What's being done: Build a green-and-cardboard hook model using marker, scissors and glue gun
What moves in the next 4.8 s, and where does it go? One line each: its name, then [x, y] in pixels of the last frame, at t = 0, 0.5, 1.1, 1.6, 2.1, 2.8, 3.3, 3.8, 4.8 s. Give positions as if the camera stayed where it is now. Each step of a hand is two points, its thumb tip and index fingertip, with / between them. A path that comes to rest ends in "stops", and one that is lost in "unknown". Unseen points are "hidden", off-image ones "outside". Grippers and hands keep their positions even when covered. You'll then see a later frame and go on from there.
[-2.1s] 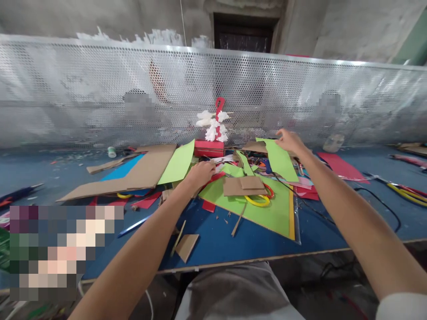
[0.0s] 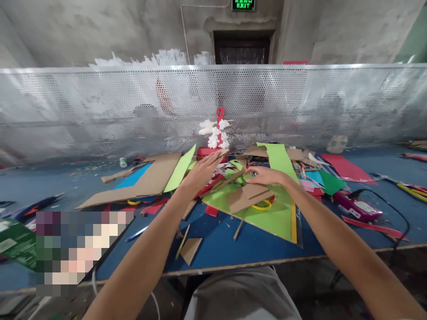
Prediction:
notched brown cardboard piece: [213, 158] [222, 166] [247, 147] [248, 147] [245, 143] [243, 138] [237, 174] [233, 171] [214, 155]
cardboard base with green hook: [248, 196] [250, 195] [250, 195] [250, 195] [250, 195] [240, 195] [233, 173] [226, 153] [224, 189]
left hand: [209, 169]/[226, 156] [233, 179]/[244, 176] [227, 184]/[234, 179] [209, 174]/[210, 171] [210, 179]/[209, 178] [233, 183]/[231, 184] unknown
right hand: [247, 182]/[244, 174] [242, 166]/[240, 164] [259, 154]/[263, 151] [261, 153]/[265, 151] [257, 157]/[264, 144] [264, 151]/[267, 148] [257, 166]/[256, 159] [255, 167]/[255, 160] [231, 178]/[236, 173]

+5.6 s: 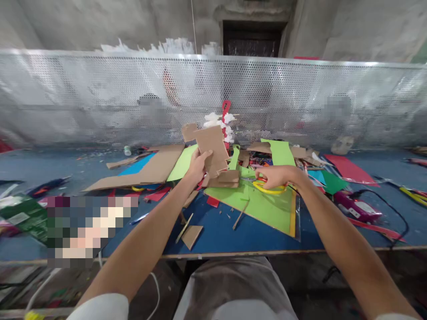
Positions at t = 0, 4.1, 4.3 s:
notched brown cardboard piece: [211, 147] [222, 153] [218, 150]
yellow and orange handled scissors: [267, 185] hidden [258, 161]
left hand: [213, 152]/[208, 146] [224, 151]/[224, 149] [219, 149]/[218, 148]

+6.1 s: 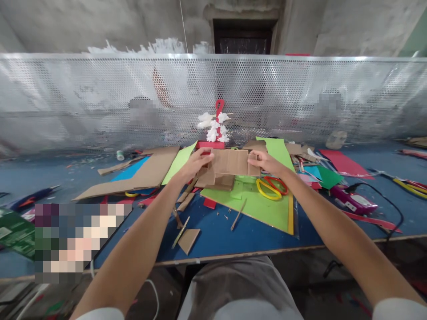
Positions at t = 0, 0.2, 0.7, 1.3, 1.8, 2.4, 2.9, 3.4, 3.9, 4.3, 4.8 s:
notched brown cardboard piece: [231, 164] [226, 172] [226, 168] [232, 165] [230, 168] [228, 168] [230, 167] [230, 168] [230, 168] [231, 168] [221, 209]
pink marker: hidden hidden hidden [260, 143] [245, 155] [239, 160] [243, 161] [241, 161] [240, 162] [251, 153] [242, 169]
right hand: [248, 159]/[247, 159] [254, 153]/[251, 159] [259, 165]/[258, 165] [258, 141]/[258, 138] [240, 155]/[236, 154] [236, 163]/[229, 156] [239, 162]/[238, 160] [236, 162]/[233, 158] [234, 162]/[232, 159] [243, 153]/[239, 147] [231, 173]/[233, 176]

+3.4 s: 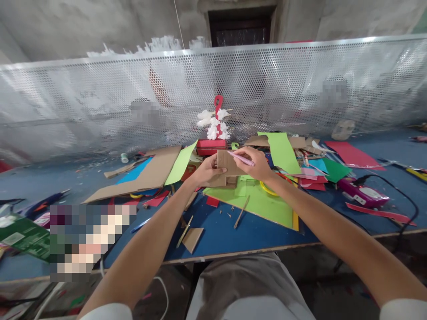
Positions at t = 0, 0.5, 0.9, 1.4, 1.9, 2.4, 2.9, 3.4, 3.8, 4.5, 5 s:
notched brown cardboard piece: [231, 165] [231, 166] [232, 166] [224, 207] [224, 203] [228, 191] stops
pink marker: [242, 158] [241, 158] [251, 149] [243, 166] [249, 160] [254, 165] [255, 166] [253, 167] stops
left hand: [229, 172]/[230, 156] [230, 171]/[230, 157] [225, 166]/[225, 156] [215, 189]/[217, 184] [219, 184]/[224, 177] [231, 177]/[230, 171] [233, 185]/[231, 175] stops
right hand: [236, 160]/[234, 156] [235, 160]/[232, 156] [243, 149]/[239, 144] [232, 171]/[235, 173] [238, 164]/[239, 165] [243, 165]/[244, 166] [246, 166]/[248, 170] [246, 167]/[245, 172] [246, 168]/[247, 172] stops

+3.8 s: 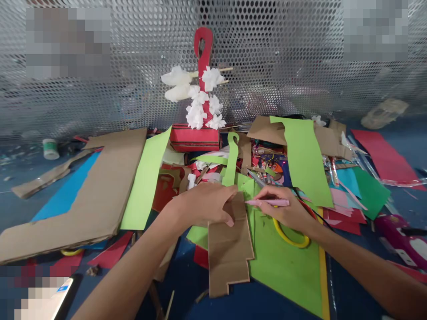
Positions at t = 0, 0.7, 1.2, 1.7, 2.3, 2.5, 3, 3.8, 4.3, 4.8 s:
pink marker: [268, 203] [268, 204] [269, 206] [269, 208] [270, 208] [270, 208] [270, 209] [268, 204] [267, 203] [275, 196]
right hand: [254, 202]/[255, 205] [255, 204]/[256, 208] [256, 206]/[257, 211] [258, 209]/[258, 213] [258, 210]/[259, 214] [258, 211]/[260, 215] [258, 212]/[260, 216] [254, 203]/[255, 206] [254, 204]/[255, 206] [261, 194]/[256, 192]

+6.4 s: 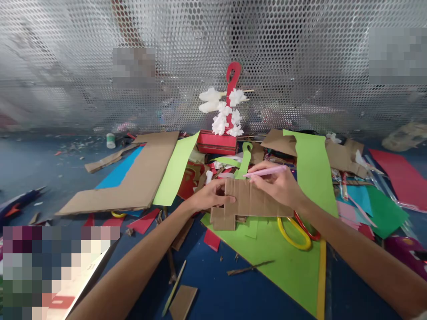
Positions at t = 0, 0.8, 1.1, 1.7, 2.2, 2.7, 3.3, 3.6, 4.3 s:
pink marker: [268, 172] [255, 185] [254, 185] [254, 188] [254, 189] [254, 193] [253, 199] [266, 183] [265, 185]
left hand: [237, 202]/[236, 193] [236, 203]/[239, 189] [235, 207]/[240, 189] [235, 207]/[242, 185] [236, 206]/[242, 187] [232, 210]/[240, 187] stops
right hand: [251, 176]/[247, 176] [247, 188]/[246, 186] [246, 188]/[245, 185] [246, 189]/[245, 187] [247, 191]/[246, 189] [247, 196]/[246, 196] [246, 201]/[245, 201] [255, 184]/[250, 180] [256, 186]/[257, 187]

